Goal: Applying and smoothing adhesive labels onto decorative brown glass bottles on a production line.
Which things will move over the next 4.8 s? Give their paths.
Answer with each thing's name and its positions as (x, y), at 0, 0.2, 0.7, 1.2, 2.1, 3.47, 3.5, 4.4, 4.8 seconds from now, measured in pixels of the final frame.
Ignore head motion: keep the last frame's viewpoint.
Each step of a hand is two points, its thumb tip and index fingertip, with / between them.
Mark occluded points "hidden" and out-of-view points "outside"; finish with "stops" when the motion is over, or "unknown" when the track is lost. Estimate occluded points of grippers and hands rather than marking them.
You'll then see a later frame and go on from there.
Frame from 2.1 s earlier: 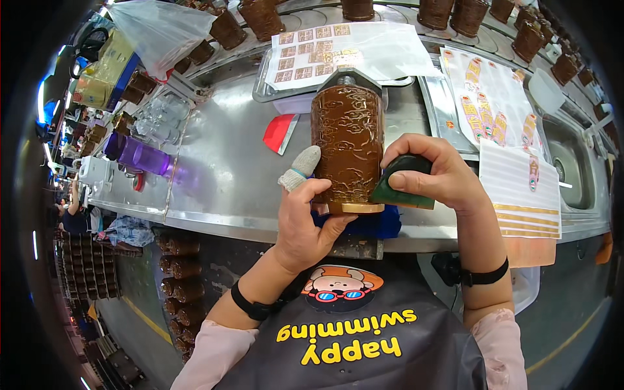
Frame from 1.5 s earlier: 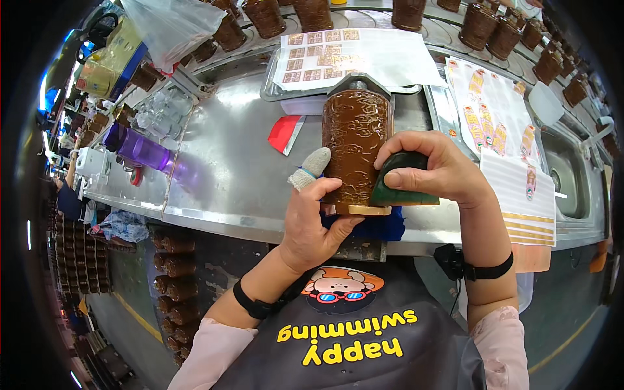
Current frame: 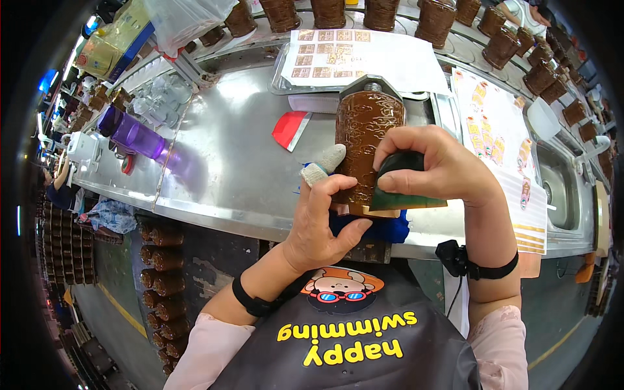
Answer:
green squeegee with black grip: (403, 184) (407, 177) (414, 202) (416, 209) (434, 215) hidden hidden hidden (421, 223)
gold label strip: (373, 212) (371, 209) (355, 203) (368, 204) (377, 204) hidden hidden (370, 207) (377, 208)
left hand: (365, 222)/(350, 182) (359, 220)/(350, 177) (324, 201)/(335, 178) (348, 202)/(356, 184) (352, 207)/(354, 186) (332, 175)/(335, 149) (334, 174)/(335, 148) (347, 197)/(350, 163) (361, 202)/(359, 165)
right hand: (387, 181)/(385, 164) (389, 178)/(389, 159) (409, 194)/(411, 171) (416, 198)/(420, 188) (434, 213)/(439, 195) (370, 232)/(371, 198) (372, 231)/(375, 195) (399, 227)/(389, 196) (422, 218)/(430, 200)

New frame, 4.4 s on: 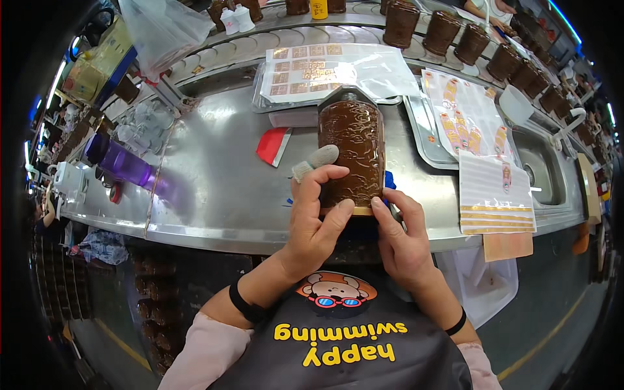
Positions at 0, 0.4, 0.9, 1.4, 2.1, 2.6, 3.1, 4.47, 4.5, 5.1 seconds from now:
green squeegee with black grip: hidden (412, 219) (396, 222) (393, 221) (383, 217) (374, 216) (410, 208) hidden hidden hidden
left hand: (338, 204)/(337, 171) (352, 206)/(346, 172) (345, 209)/(343, 170) (342, 209)/(344, 167) (335, 207)/(335, 166) (320, 206)/(319, 176) (338, 205)/(327, 163) (335, 232)/(342, 219) (337, 233)/(344, 220) (336, 234)/(349, 214)
right hand: (391, 227)/(378, 198) (412, 215)/(417, 196) (398, 204)/(397, 192) (393, 203)/(393, 194) (382, 200)/(383, 190) (375, 200)/(375, 186) (407, 205)/(403, 185) (383, 217)/(386, 183) stops

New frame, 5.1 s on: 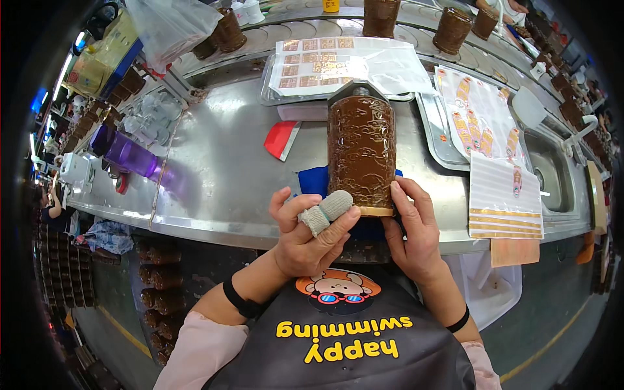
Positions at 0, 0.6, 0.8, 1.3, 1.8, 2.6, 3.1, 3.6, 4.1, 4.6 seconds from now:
green squeegee with black grip: hidden hidden hidden hidden hidden hidden hidden (437, 206) (380, 178) (378, 176)
gold label strip: (372, 212) (370, 211) (372, 211) (368, 210) (349, 209) (369, 210) stops
left hand: (342, 233)/(355, 213) (346, 234)/(348, 206) (349, 234)/(352, 207) (366, 218)/(363, 186) (274, 170)/(279, 152) (345, 222)/(346, 202) (341, 219)/(339, 202) (341, 223)/(340, 207) (331, 218)/(327, 202) (334, 219)/(333, 196)
right hand: (391, 216)/(394, 182) (390, 219)/(393, 183) (390, 219)/(393, 183) (389, 218)/(393, 182) (381, 216)/(394, 179) (383, 217)/(392, 178) (384, 216)/(392, 176) (432, 195)/(444, 186) (356, 180)/(360, 158) (353, 181)/(357, 162)

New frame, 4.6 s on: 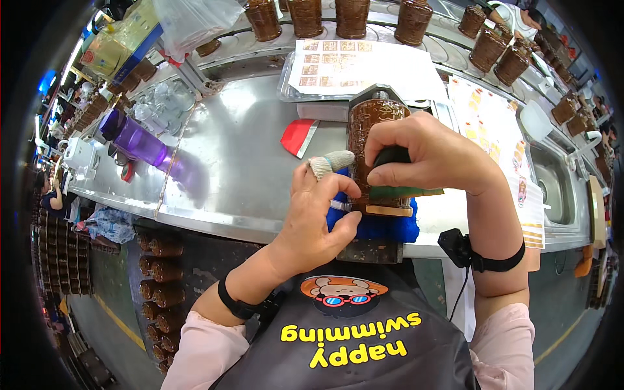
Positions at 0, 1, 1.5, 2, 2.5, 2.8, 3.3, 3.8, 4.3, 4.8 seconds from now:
brown embossed glass bottle: (378, 151) (379, 152) (383, 154) (384, 154) (383, 153) (383, 153) (383, 153) (385, 153) (384, 154) (397, 151)
green squeegee with black grip: (400, 177) (406, 163) (443, 220) hidden hidden hidden hidden hidden hidden hidden
gold label strip: (382, 211) (386, 210) (389, 210) (387, 210) (381, 208) (376, 209) (378, 209) (380, 211) (376, 212) (416, 225)
left hand: (352, 217)/(353, 195) (358, 225)/(356, 203) (366, 211)/(357, 207) stops
right hand: (376, 181)/(380, 163) (383, 175)/(388, 156) (454, 200)/(448, 187) (418, 220)/(412, 205) (408, 230)/(402, 207) (403, 230)/(394, 206) (406, 227)/(399, 206) (404, 226)/(406, 212) (397, 226)/(398, 212) (403, 223)/(413, 209)

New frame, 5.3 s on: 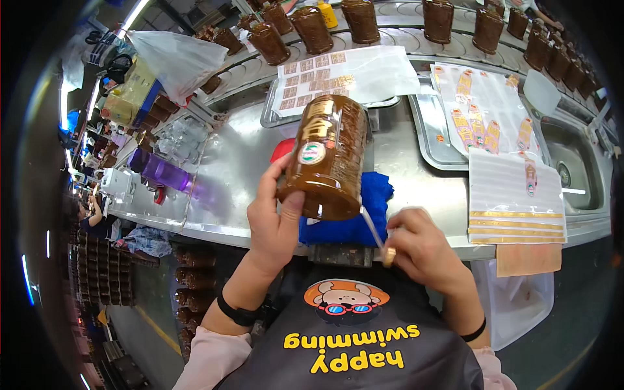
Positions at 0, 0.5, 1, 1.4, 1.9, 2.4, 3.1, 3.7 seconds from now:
brown embossed glass bottle: (327, 156) (301, 147) (315, 151) (292, 150) (322, 160) (328, 160) (339, 161) (337, 161)
gold label strip: (382, 246) (427, 282) (544, 296) (547, 295) hidden hidden hidden hidden
left hand: (300, 189)/(291, 158) (261, 181)/(266, 163) (273, 186)/(290, 169) (275, 199)/(274, 182) (302, 204)/(283, 169) (314, 210)/(315, 188) (330, 214)/(314, 178) (329, 214)/(307, 175)
right hand: (392, 251)/(395, 245) (501, 291)/(496, 291) (595, 291)/(597, 280) (576, 277)/(577, 280) (573, 277)/(575, 271) (430, 219)/(426, 204) (381, 220)/(379, 209) (376, 218)/(379, 212)

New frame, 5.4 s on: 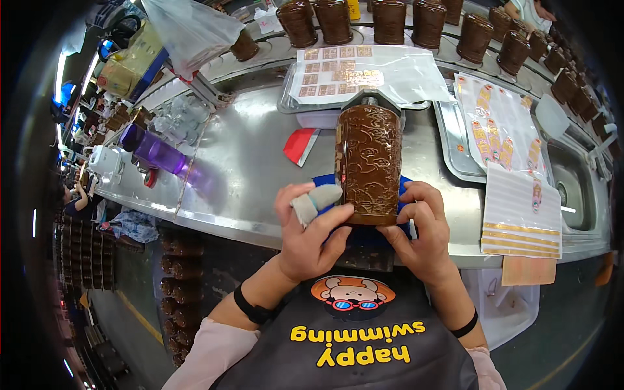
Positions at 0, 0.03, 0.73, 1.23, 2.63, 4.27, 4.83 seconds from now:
brown embossed glass bottle: (369, 163) (369, 163) (369, 164) (363, 163) (356, 160) (368, 162) (357, 164)
green squeegee with black grip: hidden hidden hidden hidden hidden (414, 225) (479, 218)
gold label strip: (522, 253) (522, 253) (522, 253) (522, 253) (515, 252) (361, 219) (388, 202)
left hand: (344, 228)/(347, 205) (343, 231)/(347, 210) (340, 233)/(353, 222) (334, 215)/(326, 180) (331, 209)/(312, 172) (338, 216)/(332, 219) (330, 191)/(325, 194)
right hand: (383, 227)/(404, 220) (383, 227)/(404, 220) (387, 225)/(403, 215) (414, 229)/(418, 210) (516, 264)/(521, 255) (388, 224)/(400, 221) (450, 223)/(463, 222)

